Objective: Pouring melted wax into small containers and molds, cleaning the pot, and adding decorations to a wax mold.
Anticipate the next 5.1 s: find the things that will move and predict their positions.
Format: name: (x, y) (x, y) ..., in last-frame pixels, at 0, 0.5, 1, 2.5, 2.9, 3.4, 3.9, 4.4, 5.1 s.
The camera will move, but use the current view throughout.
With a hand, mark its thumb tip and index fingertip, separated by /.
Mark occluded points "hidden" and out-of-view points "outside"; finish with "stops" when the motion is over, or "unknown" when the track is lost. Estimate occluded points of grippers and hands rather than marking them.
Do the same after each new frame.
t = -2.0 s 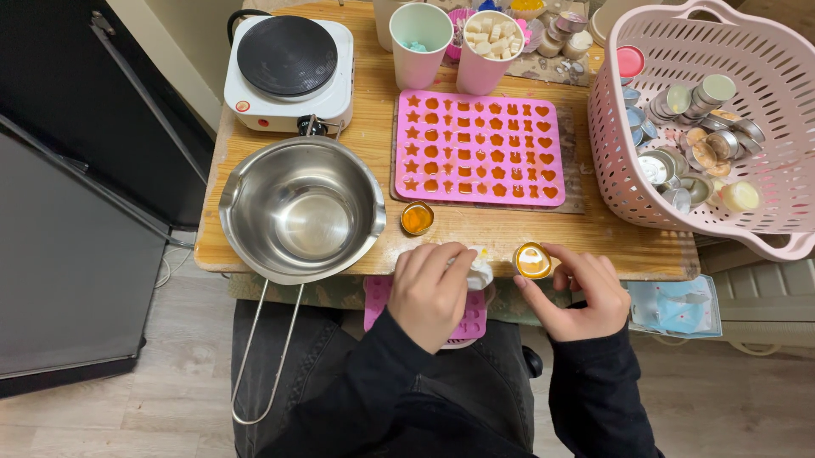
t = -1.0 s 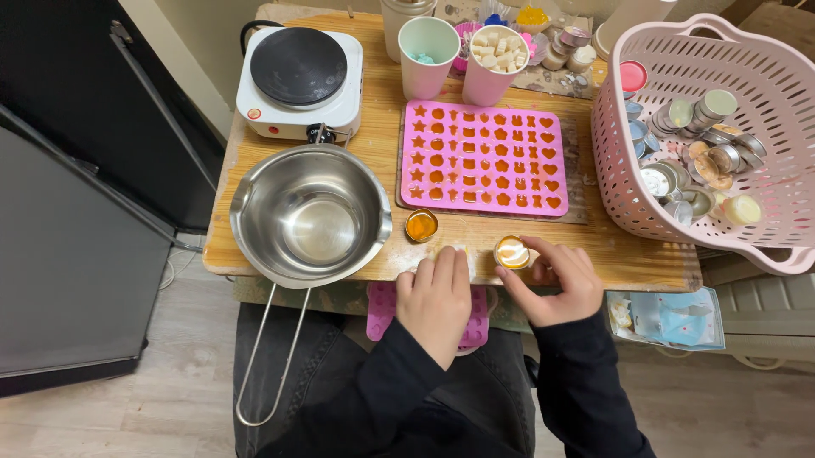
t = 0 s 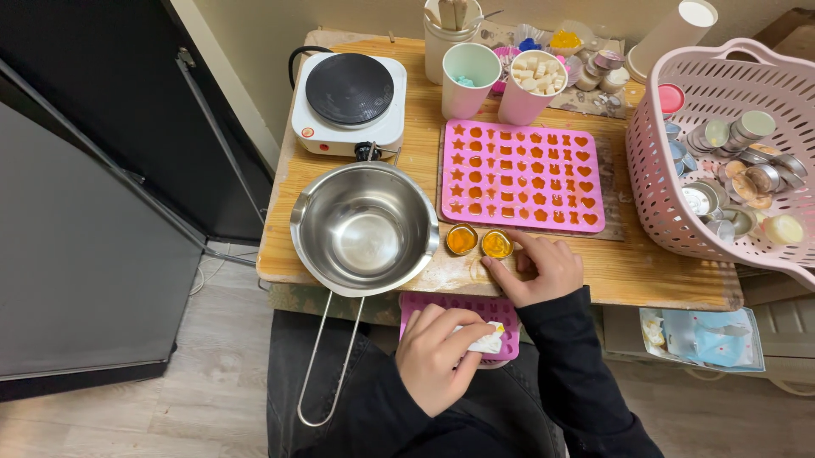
stained white tissue: (486, 337) (484, 334) (489, 315) (650, 253) stops
pink silicone cup of wicks: (504, 61) (504, 61) (504, 61) (504, 61) (504, 61) (504, 61) (504, 61) (511, 58) (545, 29)
left hand: (476, 349)/(490, 329) (474, 343)/(488, 325) (486, 330)/(485, 309) (532, 320)/(537, 303) (539, 310)/(541, 257) (526, 196)/(506, 140) (480, 146)/(487, 112) (474, 143)/(481, 113) (464, 162)/(476, 133)
right hand: (487, 262)/(507, 236) (483, 266)/(508, 236) (533, 279)/(534, 267) (642, 280)/(647, 270) (705, 115)/(707, 101) (550, 22)/(542, 1) (524, 49)/(521, 40) (520, 56)/(519, 48) (572, 8)/(571, 7)

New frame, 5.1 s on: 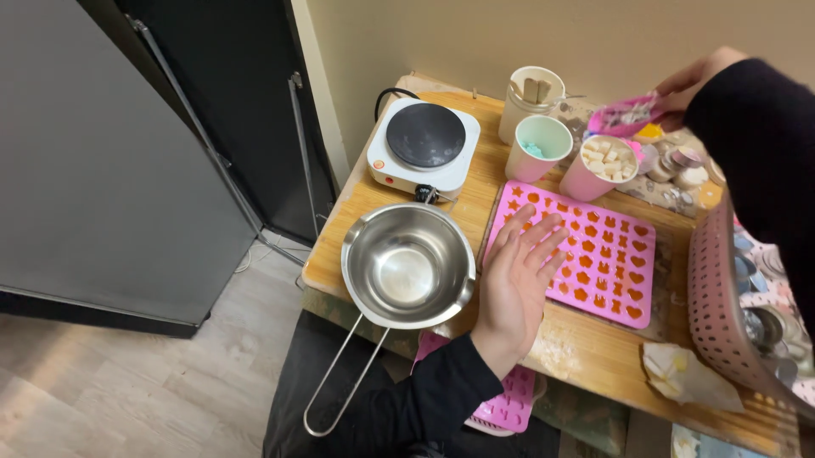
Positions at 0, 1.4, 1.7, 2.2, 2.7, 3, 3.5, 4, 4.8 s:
pink silicone cup of wicks: (625, 116) (499, 371) (496, 372) (491, 373) (485, 382) (486, 385) (483, 389) (489, 390) (490, 383)
left hand: (511, 230)/(530, 204) (458, 303)/(519, 325) (460, 312)/(523, 336) (459, 315)/(514, 336) (479, 346)/(507, 334) (493, 359)/(506, 341) (490, 365)/(501, 348) (493, 365)/(503, 354) (503, 384)/(507, 350)
right hand: (659, 102)/(658, 100) (536, 361)/(539, 332) (495, 400)/(492, 381) (475, 381)/(488, 368) (491, 379)/(502, 372) (496, 389)/(505, 380) (504, 390)/(512, 383) (515, 387)/(518, 373) (515, 385)/(518, 377)

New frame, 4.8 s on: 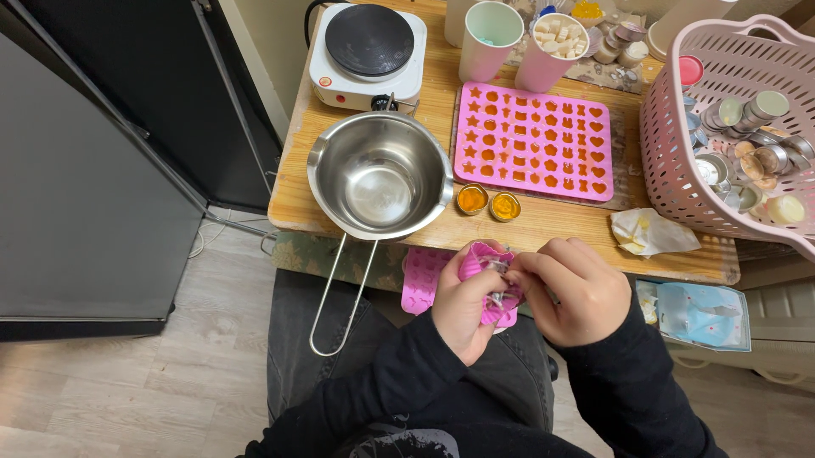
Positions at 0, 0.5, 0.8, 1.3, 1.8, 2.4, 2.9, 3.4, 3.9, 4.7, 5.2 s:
pink silicone cup of wicks: (492, 280) (492, 279) (499, 281) (573, 252) (596, 232) (609, 218) stops
short candle wick with metal base: hidden (507, 275) (511, 271) (578, 248) (587, 229) (600, 230) (605, 235) (605, 234) (603, 230) (623, 231) (623, 242)
left hand: (502, 280)/(500, 249) (496, 267)/(494, 240) (513, 278)/(501, 242) (555, 237)/(555, 224) (599, 240)/(582, 193) (598, 240)/(590, 233) (583, 236)/(581, 231) (603, 239)/(599, 226) (596, 237)/(593, 229) (549, 205)/(543, 205) (500, 209)/(508, 204)
right hand: (516, 273)/(519, 263) (523, 270)/(527, 270) (529, 268)/(535, 269) (589, 251)/(597, 249) (602, 230)/(613, 229) (606, 230)/(617, 238) (626, 229)/(631, 235) (620, 223)/(624, 233) (611, 224)/(619, 233) (639, 225)/(648, 236) (643, 235)/(648, 243)

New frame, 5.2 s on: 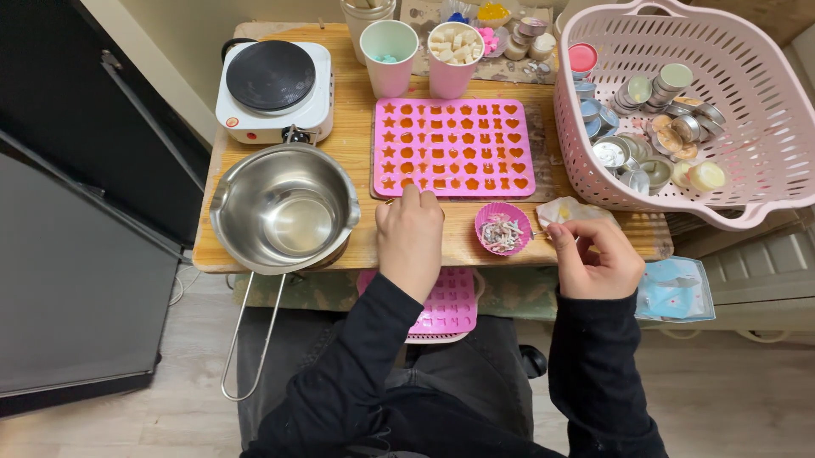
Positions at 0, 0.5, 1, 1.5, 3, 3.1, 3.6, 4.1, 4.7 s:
short candle wick with metal base: (540, 233) (536, 235) (473, 258) (446, 247) (402, 204) stops
left hand: (423, 220)/(429, 214) (424, 226)/(429, 220) (481, 269)/(472, 254) (447, 254)/(446, 239) (429, 275)/(431, 260) (429, 276)/(431, 260) (431, 277)/(431, 261) (436, 279)/(437, 263) (506, 260)/(494, 208)
right hand: (556, 224)/(563, 230) (550, 228)/(558, 233) (495, 243)/(498, 242) (475, 239)/(475, 235) (416, 209)/(415, 201) (416, 208)/(415, 201) (416, 208)/(416, 199) (438, 195)/(433, 184) (601, 231)/(600, 224)

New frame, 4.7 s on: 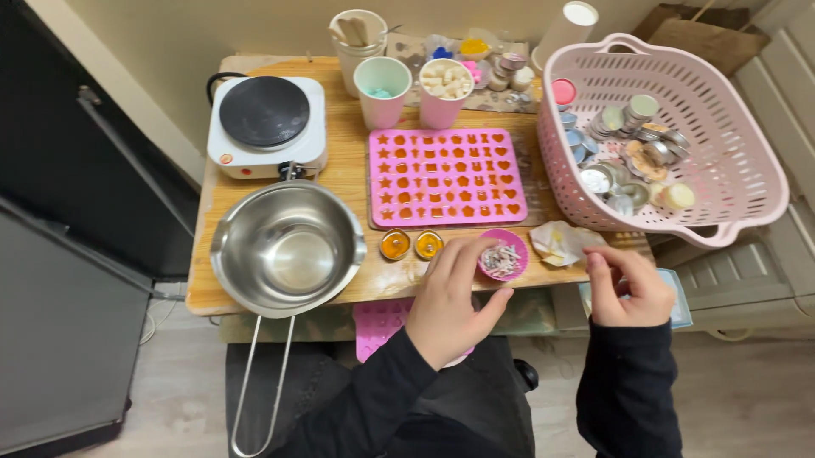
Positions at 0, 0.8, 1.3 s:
pink silicone cup of wicks: (502, 256) (502, 250) (535, 147)
left hand: (506, 291)/(492, 241) (497, 277)/(494, 216) (512, 297)/(483, 229)
right hand: (590, 256)/(589, 249) (515, 251)/(507, 247) (564, 133)/(553, 133)

